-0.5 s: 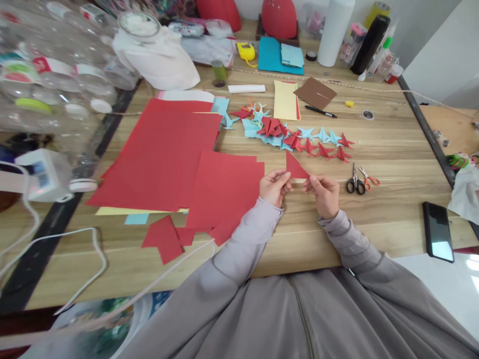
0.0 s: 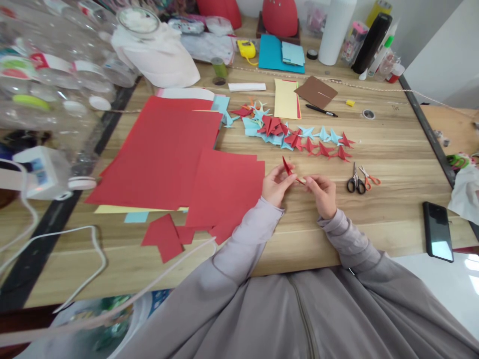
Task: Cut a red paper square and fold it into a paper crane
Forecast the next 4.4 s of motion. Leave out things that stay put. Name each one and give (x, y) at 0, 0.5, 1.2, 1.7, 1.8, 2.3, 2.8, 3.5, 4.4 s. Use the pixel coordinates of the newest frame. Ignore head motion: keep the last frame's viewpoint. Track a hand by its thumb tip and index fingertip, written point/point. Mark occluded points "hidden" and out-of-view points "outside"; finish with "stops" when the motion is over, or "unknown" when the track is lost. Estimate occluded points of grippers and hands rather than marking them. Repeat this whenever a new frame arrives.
small folded red paper: (289, 169) (305, 183) (305, 181) (304, 180) (304, 180) (302, 181) (304, 186) (306, 193) (300, 187)
left hand: (298, 175)/(292, 165) (308, 194)/(305, 175) (304, 189)/(305, 176) (305, 190)/(304, 173) (305, 191)/(306, 174) (295, 174)/(294, 169) (301, 179)/(303, 176) (306, 186)/(310, 181) (300, 179)/(302, 177)

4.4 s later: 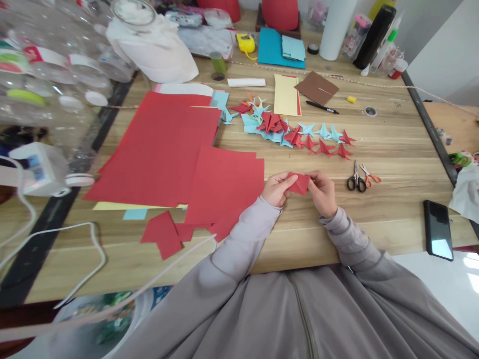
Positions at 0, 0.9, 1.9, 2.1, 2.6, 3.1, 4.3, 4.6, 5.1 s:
left hand: (300, 177)/(302, 175) (300, 178)/(299, 177) (302, 180)/(300, 177) (305, 185)/(303, 184) (305, 185)/(302, 184) (304, 183)/(300, 185) (301, 179)/(291, 184) (303, 182)/(301, 181) (296, 173)/(290, 182)
right hand: (306, 178)/(303, 178) (301, 181)/(301, 179) (306, 177)/(308, 176) (303, 180)/(305, 180) (301, 183)/(304, 184) (303, 180)/(305, 183) (304, 178)/(305, 181) (296, 185)/(300, 188) (293, 186)/(297, 190)

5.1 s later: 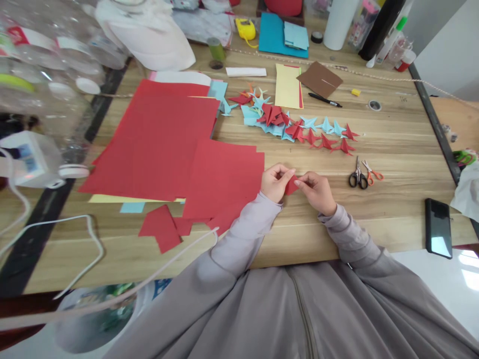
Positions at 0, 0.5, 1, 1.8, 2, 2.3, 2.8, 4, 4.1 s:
small folded red paper: (292, 184) (292, 182) (300, 178) (313, 171) (310, 173) (304, 169) (303, 176) (300, 184) (300, 185)
left hand: (297, 169)/(290, 177) (295, 167)/(289, 172) (312, 185)/(303, 184) (302, 175)/(298, 175) (309, 181)/(303, 178) (297, 175)/(294, 175) (293, 173)/(292, 171) (303, 174)/(299, 175) (303, 175)/(299, 176)
right hand: (294, 181)/(298, 186) (301, 175)/(303, 186) (303, 174)/(306, 183) (317, 164)/(319, 175) (313, 167)/(315, 177) (312, 167)/(313, 165) (306, 172)/(308, 170) (304, 174)/(304, 178) (303, 175)/(302, 179)

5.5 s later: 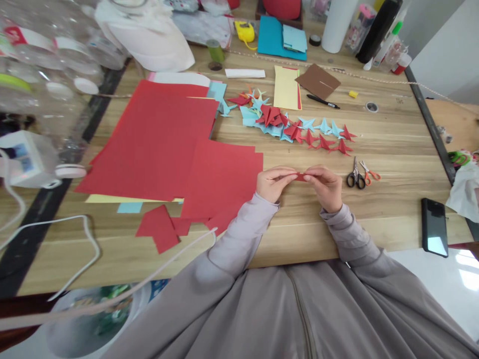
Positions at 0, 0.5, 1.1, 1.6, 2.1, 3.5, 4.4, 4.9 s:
small folded red paper: (300, 177) (301, 176) (298, 178) (291, 180) (289, 180) (299, 171) (298, 171) (301, 168)
left hand: (298, 176)/(297, 174) (299, 177)/(298, 174) (300, 175)/(297, 174) (294, 171)/(292, 170) (292, 170)/(291, 172) (297, 172)/(297, 163) (300, 179)/(297, 162) (303, 179)/(299, 166)
right hand: (305, 177)/(304, 175) (304, 178)/(304, 178) (301, 177)/(302, 177) (294, 181)/(296, 182) (297, 180)/(298, 185) (310, 170)/(305, 166) (309, 171)/(306, 162) (306, 175)/(305, 171)

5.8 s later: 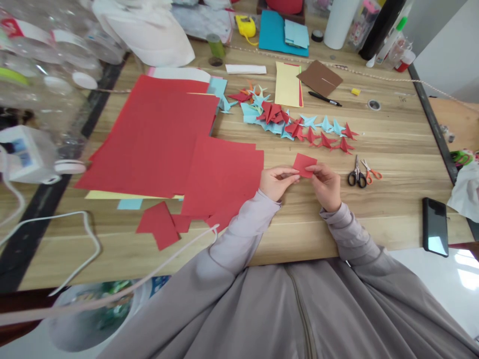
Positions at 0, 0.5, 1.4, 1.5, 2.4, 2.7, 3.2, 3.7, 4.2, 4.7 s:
left hand: (303, 176)/(300, 172) (291, 163)/(294, 168) (297, 173)/(294, 175) (298, 173)/(295, 175) (307, 178)/(302, 183) (306, 178)/(301, 184) (306, 180)/(300, 181) (312, 183)/(303, 185) (310, 185)/(306, 185) (308, 180)/(304, 185)
right hand: (308, 173)/(305, 170) (304, 176)/(305, 171) (302, 176)/(305, 177) (304, 173)/(306, 175) (309, 168)/(313, 169) (310, 167)/(314, 169) (312, 167)/(319, 169) (305, 172)/(312, 174) (307, 170)/(315, 172) (310, 168)/(317, 171)

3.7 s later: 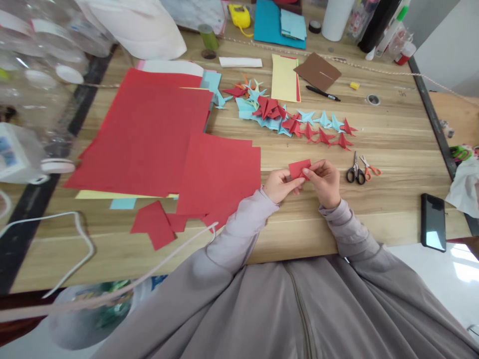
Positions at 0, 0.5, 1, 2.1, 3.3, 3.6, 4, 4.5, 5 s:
right hand: (303, 169)/(310, 171) (304, 167)/(313, 168) (307, 165)/(315, 168) (303, 169)/(307, 181) (310, 163)/(310, 180) (316, 160)/(312, 176) (313, 161)/(311, 177) (301, 170)/(305, 182) (312, 161)/(305, 181)

